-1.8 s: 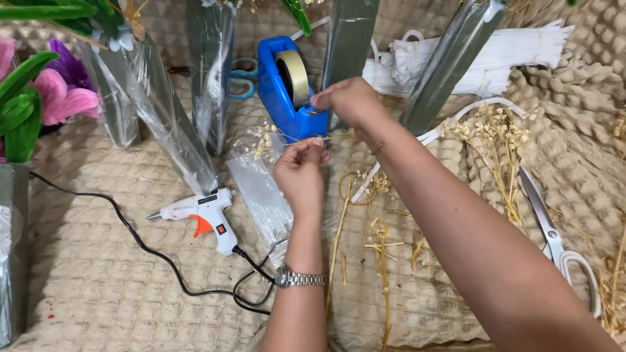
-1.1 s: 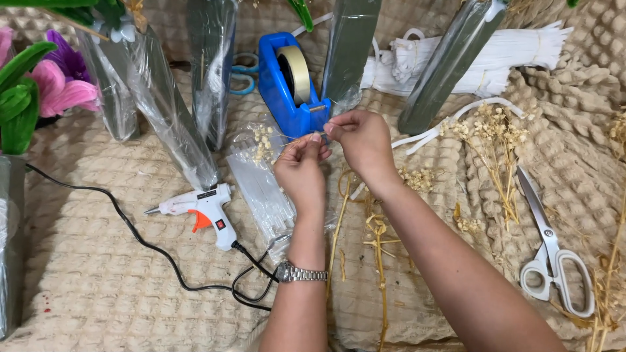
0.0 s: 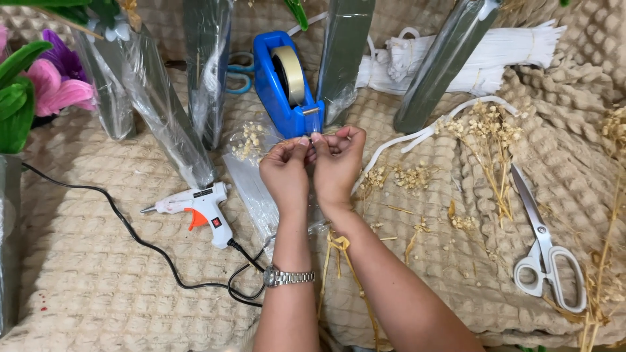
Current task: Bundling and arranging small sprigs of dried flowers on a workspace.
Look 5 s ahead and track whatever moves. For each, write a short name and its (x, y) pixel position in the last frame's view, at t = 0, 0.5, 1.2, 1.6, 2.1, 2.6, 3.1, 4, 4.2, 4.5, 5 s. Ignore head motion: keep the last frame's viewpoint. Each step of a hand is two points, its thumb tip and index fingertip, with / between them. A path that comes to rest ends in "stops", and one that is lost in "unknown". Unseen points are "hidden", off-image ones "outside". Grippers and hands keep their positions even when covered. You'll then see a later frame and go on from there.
small dried flower sprig: (254, 142) (262, 141) (321, 178) (325, 176) (325, 174) (331, 177) (352, 167) (348, 170) (342, 170) (338, 166) (329, 154)
strip of clear tape: (313, 127) (323, 150) (387, 199) (390, 196) (393, 198) (391, 203) (392, 212) hidden hidden hidden hidden
left hand: (302, 141)/(303, 141) (311, 147)/(311, 148) (371, 197)/(371, 195) (379, 196)/(377, 194) (383, 194)/(381, 194) (387, 200)/(384, 202) (394, 205)/(392, 204) (397, 211)/(397, 208) (391, 206)/(391, 205) (388, 206)/(384, 205) (377, 200)/(374, 196)
right hand: (318, 135)/(339, 133) (331, 142)/(356, 137) (391, 196)/(424, 183) (392, 192)/(424, 182) (396, 198)/(420, 193) (395, 205)/(398, 200) (389, 219)/(395, 208) (417, 218)/(400, 211) (398, 219)/(401, 205) (397, 219)/(399, 208) (412, 207)/(402, 201)

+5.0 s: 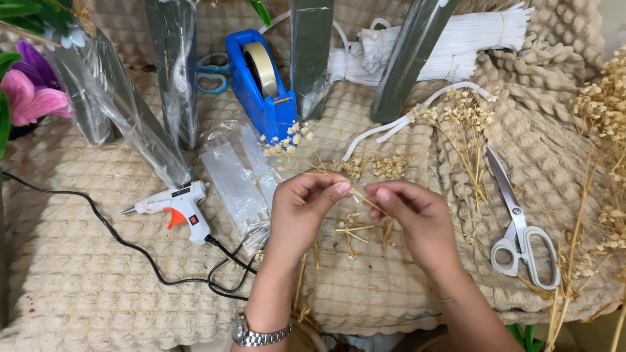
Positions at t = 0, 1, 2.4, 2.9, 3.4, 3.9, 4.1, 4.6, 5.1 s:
small dried flower sprig: (298, 147) (313, 147) (322, 163) (334, 141) (360, 136) (359, 139) (365, 141) (389, 113) (383, 119)
left hand: (346, 188)/(343, 185) (364, 196)/(358, 193) (373, 200)/(370, 187) (384, 195)/(353, 166) (386, 205)/(376, 167) (394, 196)/(371, 168) (405, 198)/(380, 171) (400, 183)/(384, 154) (406, 189)/(376, 162)
right hand: (381, 193)/(372, 188) (377, 197)/(373, 195) (369, 206)/(369, 195) (378, 202)/(382, 195) (382, 208)/(380, 207) (387, 206)/(392, 198) (388, 205)/(399, 202) (388, 218)/(384, 215) (398, 208)/(391, 203)

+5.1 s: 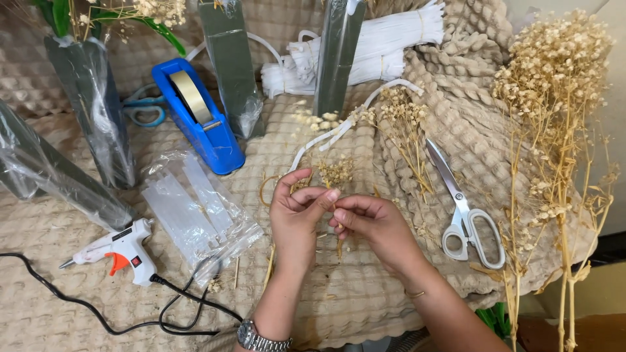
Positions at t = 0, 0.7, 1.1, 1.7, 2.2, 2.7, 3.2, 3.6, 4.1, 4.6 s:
small dried flower sprig: (319, 127) (342, 103) (355, 119) stops
small dried flower sprig: (335, 172) (335, 172) (335, 172) (335, 172) (335, 172) (327, 184) (318, 172) (301, 191) (364, 172) (427, 164)
long bare dried stem: (269, 266) (269, 266) (269, 266) (269, 266) (273, 249) (250, 250) (284, 247) (282, 245) (295, 203) (328, 228)
right hand: (335, 214)/(331, 209) (388, 175)/(384, 165) unknown

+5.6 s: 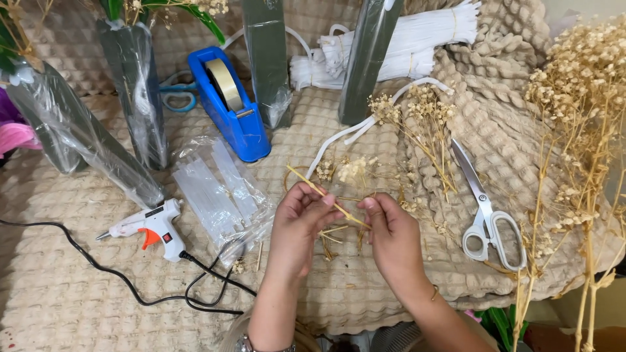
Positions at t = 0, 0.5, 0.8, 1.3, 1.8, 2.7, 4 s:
small dried flower sprig: (357, 171) (364, 169) (348, 177) (358, 175) (359, 176) (357, 177) (401, 171)
long bare dried stem: (335, 203) (344, 201) (333, 193) (338, 199) (323, 190) (335, 191) (398, 209)
left hand: (330, 201)/(323, 197) (359, 214)/(351, 205) (344, 203)/(337, 195) (348, 210)/(342, 198) (336, 193)/(340, 190) (358, 210)/(347, 199) (283, 191)/(275, 184)
right hand: (370, 201)/(358, 208) (366, 203)/(360, 208) (356, 212)/(354, 217) (359, 215)/(355, 210) (362, 214)/(359, 206) (369, 211)/(365, 216) (399, 212)/(390, 205)

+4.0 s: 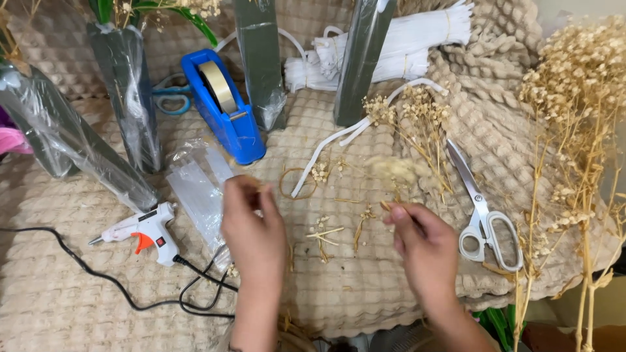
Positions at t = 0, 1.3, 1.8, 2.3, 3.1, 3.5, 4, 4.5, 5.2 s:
small dried flower sprig: (393, 171) (377, 162) (342, 181) (316, 181) (331, 180) (315, 186) (301, 188) (263, 179) (237, 173)
long bare dried stem: (393, 209) (382, 240) (370, 227) (357, 214) (361, 213) hidden hidden hidden hidden
strip of clear tape: hidden hidden hidden hidden hidden hidden hidden (237, 107) (255, 140)
left hand: (277, 193)/(269, 187) (385, 246)/(386, 246) (364, 215)/(357, 204) (338, 202)/(336, 196) (349, 208)/(341, 196) (343, 202)/(334, 194) (340, 198)/(328, 195) (294, 172)/(290, 172) (259, 157)/(260, 161)
right hand: (394, 212)/(385, 205) (387, 204)/(373, 184) (368, 221)/(357, 204) (367, 226)/(364, 196) (360, 223)/(362, 208) (352, 201)/(350, 201) (341, 199)/(340, 201) (241, 105)/(246, 108) (273, 152)/(272, 150)

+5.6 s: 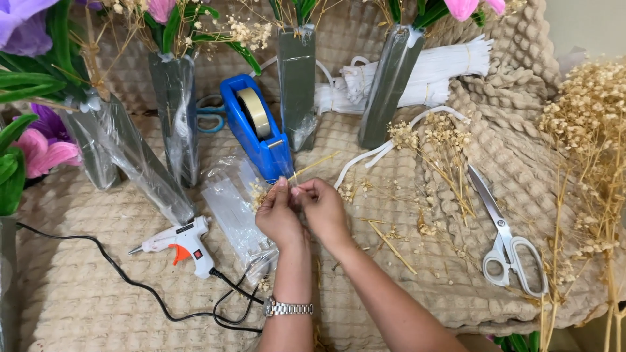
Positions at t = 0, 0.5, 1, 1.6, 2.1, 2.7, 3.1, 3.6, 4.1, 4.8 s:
small dried flower sprig: (260, 195) (253, 199) (252, 202) (287, 191) (342, 204) (345, 203) (339, 200) (344, 202) (348, 196) (341, 198)
long bare dried stem: (311, 165) (304, 169) (299, 174) (339, 173) (403, 209) (409, 206) (411, 206) (410, 204) (386, 237) (373, 226)
strip of clear tape: (286, 164) (283, 167) (280, 168) (342, 208) (378, 208) (382, 211) (376, 212) (380, 210) (378, 219) (369, 225)
left hand: (278, 181)/(280, 185) (274, 184)/(277, 188) (270, 189)/(274, 192) (309, 185)/(312, 189) (369, 210)/(368, 209) (375, 210)/(372, 208) (366, 205)/(364, 205) (372, 209)/(371, 208) (375, 215)/(373, 215) (364, 214)/(361, 218)
right hand: (295, 194)/(295, 192) (291, 196)/(293, 198) (288, 197)/(292, 202) (347, 202)/(349, 200) (379, 213)/(383, 207) (384, 210)/(390, 197) (382, 213)/(384, 205) (381, 209)/(391, 196) (376, 219)/(390, 201) (380, 227)/(379, 222)

